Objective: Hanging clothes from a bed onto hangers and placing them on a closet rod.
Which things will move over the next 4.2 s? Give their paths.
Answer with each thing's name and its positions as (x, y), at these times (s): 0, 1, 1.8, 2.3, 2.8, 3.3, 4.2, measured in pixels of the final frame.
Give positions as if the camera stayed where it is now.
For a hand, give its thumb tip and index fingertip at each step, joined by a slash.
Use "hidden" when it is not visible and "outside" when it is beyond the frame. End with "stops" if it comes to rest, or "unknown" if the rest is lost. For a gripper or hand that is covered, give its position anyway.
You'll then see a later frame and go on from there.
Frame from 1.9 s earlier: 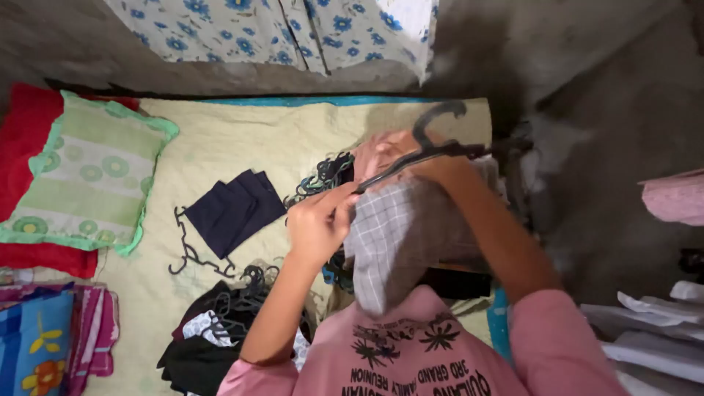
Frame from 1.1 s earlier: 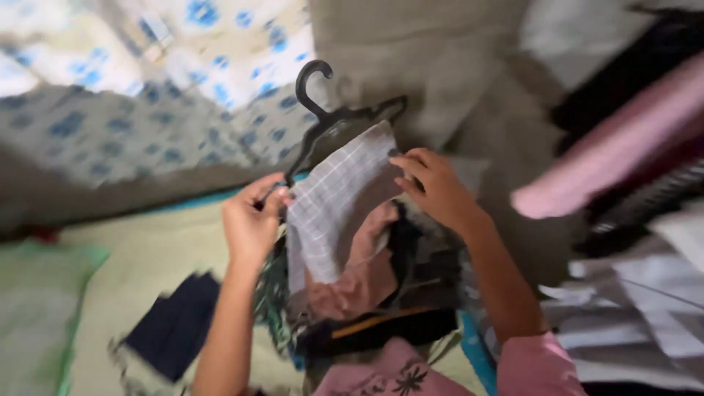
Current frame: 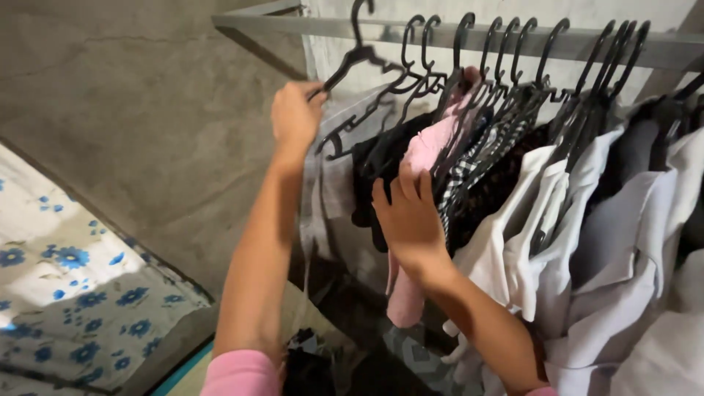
gray plaid garment with belt: (336, 165) (369, 184) (333, 223) stops
black plastic hanger: (361, 61) (399, 75) hidden hidden hidden hidden hidden
left hand: (325, 94)/(323, 84) (369, 118)/(367, 102) (309, 274)/(307, 245) outside outside outside outside
right hand: (379, 208)/(381, 180) (387, 208)/(383, 182) (347, 289)/(338, 279) outside outside outside outside

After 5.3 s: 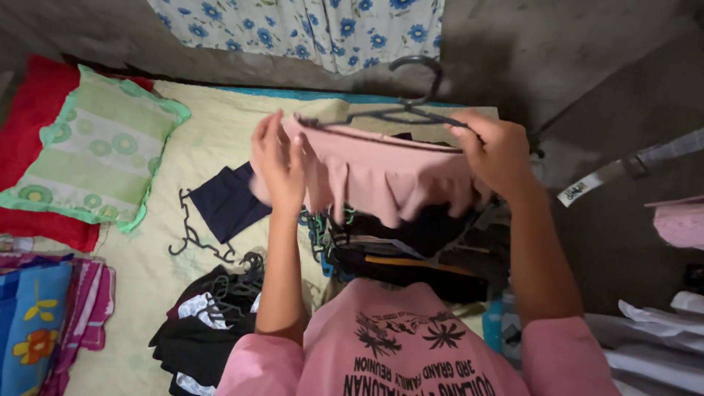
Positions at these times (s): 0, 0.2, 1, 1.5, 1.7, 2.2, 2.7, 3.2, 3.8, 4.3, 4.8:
pink pleated skirt: (380, 176) (386, 195) (371, 195) (372, 182) (359, 158) (370, 97) (515, 138) (641, 93) outside (700, 84) (628, 147)
black plastic hanger: (405, 113) (399, 117) (377, 146) (408, 113) (417, 92) (426, 90) (566, 50) outside outside outside hidden
left hand: (297, 139)/(276, 112) (301, 147)/(290, 125) (305, 163)/(307, 146) (299, 159)/(274, 129) (296, 159)/(278, 133) (400, 195)/(403, 162) (455, 127)/(468, 122) outside outside outside (588, 108)/(607, 91)
right hand: (457, 125)/(452, 115) (452, 128)/(449, 117) (423, 148)/(419, 139) (446, 129)/(445, 123) (453, 115)/(450, 114) (416, 132)/(417, 126) (513, 89)/(526, 77) outside outside outside (696, 127)/outside

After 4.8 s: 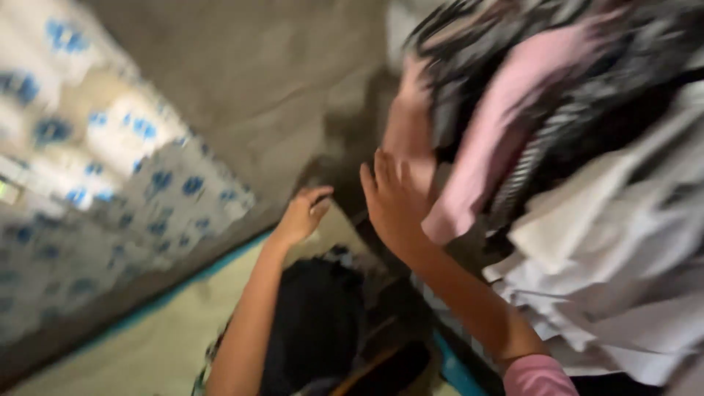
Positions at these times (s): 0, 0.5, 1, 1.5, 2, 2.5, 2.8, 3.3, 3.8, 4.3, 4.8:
green plastic hanger: hidden (240, 333) (238, 350) (244, 337) (237, 337) (294, 290) (321, 263) (280, 302) outside outside outside
black shorts with white tag: (313, 319) (313, 319) (313, 319) (308, 306) (298, 304) (288, 312) (309, 299) (273, 323) outside outside outside
left hand: (328, 202)/(329, 186) (261, 381)/(255, 364) outside (267, 385)/(262, 379) (278, 377)/(268, 384) (297, 368)/(293, 359) outside outside/(260, 391) outside outside outside
right hand: (374, 186)/(369, 160) (301, 348)/(283, 338) (317, 375)/(286, 362) (312, 377)/(286, 364) (289, 364)/(286, 350) (302, 312)/(301, 313) (337, 293)/(330, 289) (304, 312)/(300, 315) outside outside outside

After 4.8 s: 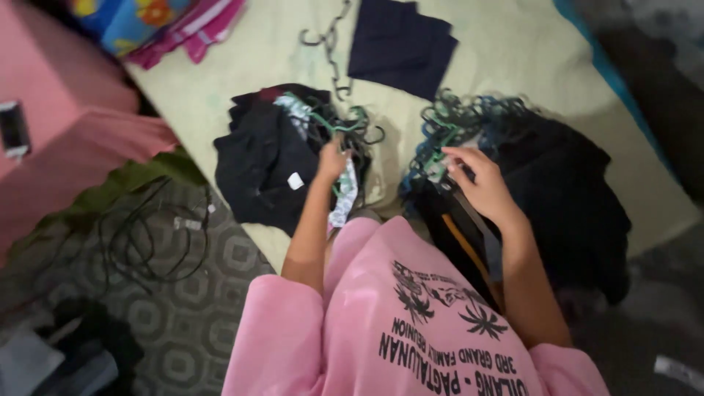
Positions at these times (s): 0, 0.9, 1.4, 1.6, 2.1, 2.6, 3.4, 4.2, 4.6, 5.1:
black shorts with white tag: (267, 165) (299, 174) (299, 174) (299, 174) (299, 174) hidden hidden hidden hidden hidden
dark plastic hanger: hidden (514, 148) (615, 135) (666, 80) (215, 78) (314, 137) (317, 131) stops
black shorts: (561, 198) (561, 198) (604, 204) outside (260, 150) (260, 167) (298, 170) stops
black skirt: hidden hidden (561, 182) (561, 182) (561, 182) (561, 182) (528, 174) (561, 152) (585, 65) (574, 148)
black plastic hanger: hidden hidden hidden hidden hidden hidden hidden (605, 67) (626, 106) (658, 166)
left hand: (352, 150)/(343, 133) (479, 165)/(470, 148) (546, 166)/(539, 170) (557, 149)/(567, 146) (229, 144)/(239, 123) (331, 154)/(320, 148) (461, 166)/(458, 154) (512, 127)/(508, 125) (539, 162)/(540, 128) (554, 219)/(585, 187)
right hand: (449, 168)/(444, 150) (504, 260)/(526, 234) (520, 249)/(544, 233) (531, 220)/(556, 201) (475, 171)/(481, 146) (466, 184)/(468, 162) (501, 245)/(521, 223) (526, 243)/(540, 230) (565, 199)/(585, 177) (587, 205)/(582, 202)

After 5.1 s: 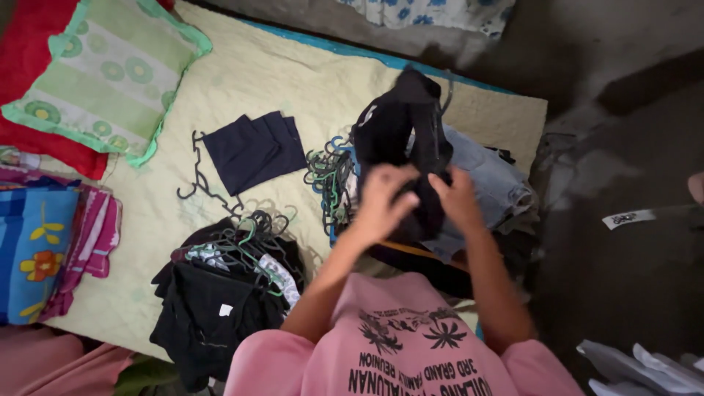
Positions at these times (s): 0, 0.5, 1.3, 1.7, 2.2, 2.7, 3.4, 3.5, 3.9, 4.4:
black skirt: (398, 143) (404, 152) (375, 165) (324, 165) (314, 167) (365, 156) (385, 143) (386, 144) (381, 205) (417, 204)
black plastic hanger: (440, 123) (456, 144) (415, 158) (612, 197) (443, 196) (437, 142) stops
left hand: (414, 203)/(408, 170) (356, 103)/(352, 93) (308, 91)/(310, 79) (264, 108)/(275, 97) (270, 104)/(286, 95) (247, 117)/(267, 112) (285, 116)/(276, 129) (294, 112)/(288, 137) (385, 199)/(388, 167) (412, 187)/(432, 170)
right hand: (432, 174)/(430, 174) (465, 172)/(482, 150) (459, 193)/(464, 188) (573, 181)/(559, 176) (439, 191)/(444, 172) (464, 156)/(481, 162) (518, 104)/(522, 108) (495, 107)/(501, 118) (388, 196)/(395, 169) (453, 218)/(456, 186)

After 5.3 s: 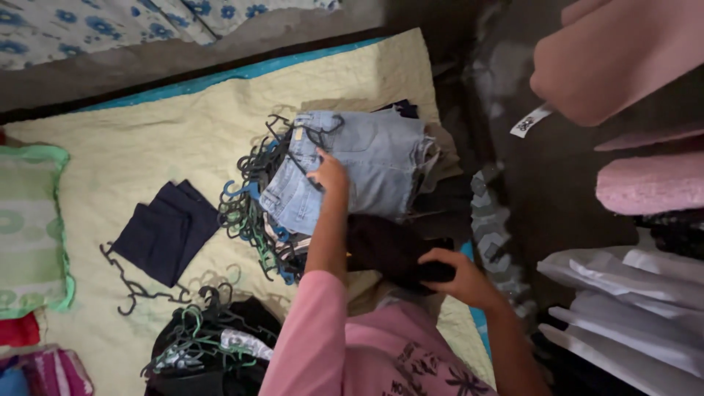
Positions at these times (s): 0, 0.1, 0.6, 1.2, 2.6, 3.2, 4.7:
black skirt: (394, 251) (391, 252) (361, 280) (324, 252) (328, 210) (317, 207) outside
black plastic hanger: (308, 143) (308, 150) (308, 154) (332, 203) (273, 143) (277, 173) hidden
left hand: (331, 164)/(315, 148) (326, 168)/(322, 169) (265, 188)/(273, 195) (268, 274)/(276, 280) (265, 235)/(274, 226) (268, 276)/(262, 278) outside
right hand: (423, 286)/(420, 265) (422, 284)/(418, 261) (402, 267)/(392, 256) (362, 205)/(331, 202) (294, 239)/(279, 215) (339, 128)/(358, 106) outside

